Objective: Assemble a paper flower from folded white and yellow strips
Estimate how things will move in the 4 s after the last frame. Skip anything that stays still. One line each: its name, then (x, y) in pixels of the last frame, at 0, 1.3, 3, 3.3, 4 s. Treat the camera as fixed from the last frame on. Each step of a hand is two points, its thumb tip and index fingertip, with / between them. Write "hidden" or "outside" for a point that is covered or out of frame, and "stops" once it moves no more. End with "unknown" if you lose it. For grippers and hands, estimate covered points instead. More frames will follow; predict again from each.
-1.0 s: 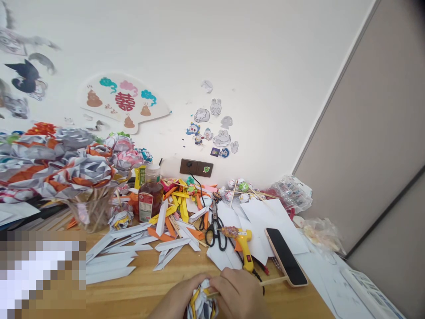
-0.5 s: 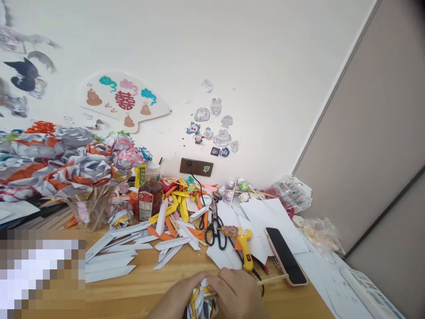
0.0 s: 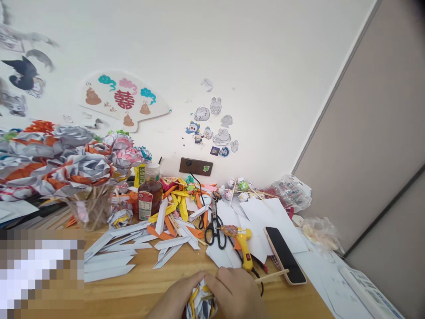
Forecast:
thin wooden stick: (258, 281) (248, 283) (263, 285) (263, 289) hidden
right hand: (213, 289)/(207, 282) (212, 282)/(211, 270) (213, 292)/(208, 290) (212, 294)/(212, 297) (213, 296)/(208, 292)

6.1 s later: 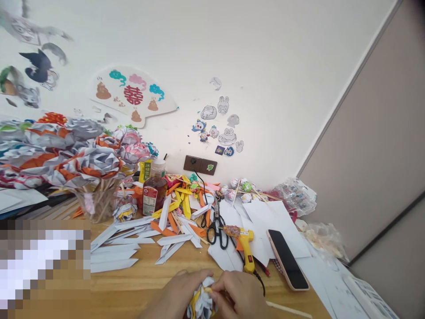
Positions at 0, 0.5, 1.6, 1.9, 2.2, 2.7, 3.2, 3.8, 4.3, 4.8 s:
white and yellow paper flower: (201, 300) (201, 300) (201, 299) (202, 299) (203, 301) (203, 305) (199, 288) (200, 290) stops
thin wooden stick: (267, 303) (266, 297) (263, 291) (262, 290) (254, 294) (258, 296) (254, 290) (263, 294) (264, 299) (267, 297)
right hand: (213, 291)/(216, 295) (215, 290)/(214, 287) (215, 287)/(211, 285) (215, 287)/(213, 285) (211, 292)/(216, 285) (209, 295)/(216, 289) (225, 276)/(217, 274) (218, 283)/(213, 286) (215, 282)/(213, 289) (218, 283)/(210, 280)

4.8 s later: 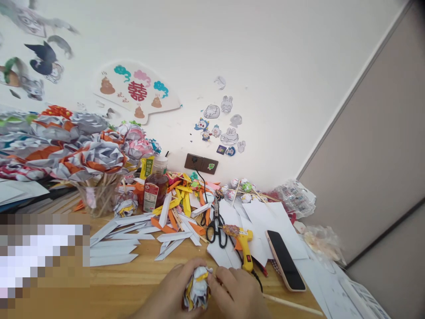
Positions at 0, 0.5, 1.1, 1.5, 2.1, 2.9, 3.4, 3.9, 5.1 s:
white and yellow paper flower: (197, 289) (199, 289) (199, 289) (200, 293) (198, 280) (198, 278) (198, 286) stops
thin wooden stick: (266, 296) (266, 305) (242, 292) (249, 292) (247, 291) (240, 294) (256, 285) (256, 288) (256, 285)
left hand: (194, 306)/(207, 268) (192, 306)/(208, 267) (191, 307)/(210, 269) (191, 311)/(211, 271) (194, 299)/(205, 260) (198, 298)/(206, 261) (195, 305)/(211, 272) stops
right hand: (218, 281)/(209, 278) (216, 284)/(207, 281) (215, 278)/(210, 277) (214, 282)/(212, 275) (224, 270)/(219, 269) (213, 276)/(215, 276) (213, 285)/(208, 289) (210, 289)/(206, 289) (212, 286)/(209, 290)

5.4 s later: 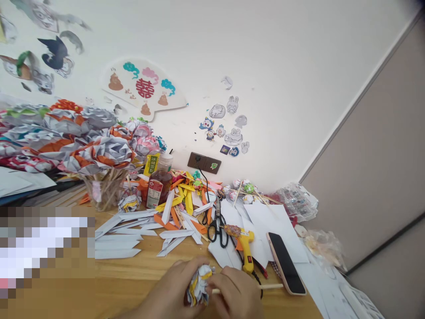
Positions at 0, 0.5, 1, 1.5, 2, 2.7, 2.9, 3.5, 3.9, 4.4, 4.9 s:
thin wooden stick: (254, 287) (253, 290) (249, 291) (253, 289) (251, 293) (254, 288) (255, 290) (258, 295) (255, 293) (252, 293) (251, 290)
left hand: (194, 302)/(210, 269) (194, 302)/(210, 270) (194, 301)/(211, 269) (190, 305)/(212, 271) (192, 310)/(214, 276) (197, 296)/(208, 270) (198, 297)/(208, 267) (193, 297)/(208, 266) (194, 310)/(213, 280) (194, 312)/(214, 278) (203, 296)/(210, 265)

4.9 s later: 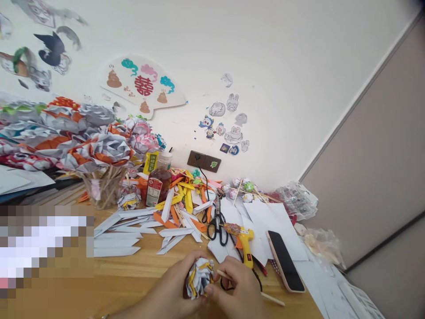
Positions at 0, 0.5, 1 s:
white and yellow paper flower: (200, 277) (203, 278) (190, 252)
thin wooden stick: (251, 288) (252, 290) (249, 272)
left hand: (202, 294)/(210, 263) (200, 304)/(210, 265) (195, 264)/(192, 242)
right hand: (209, 286)/(214, 284) (213, 276)/(215, 281) (228, 254)/(221, 249)

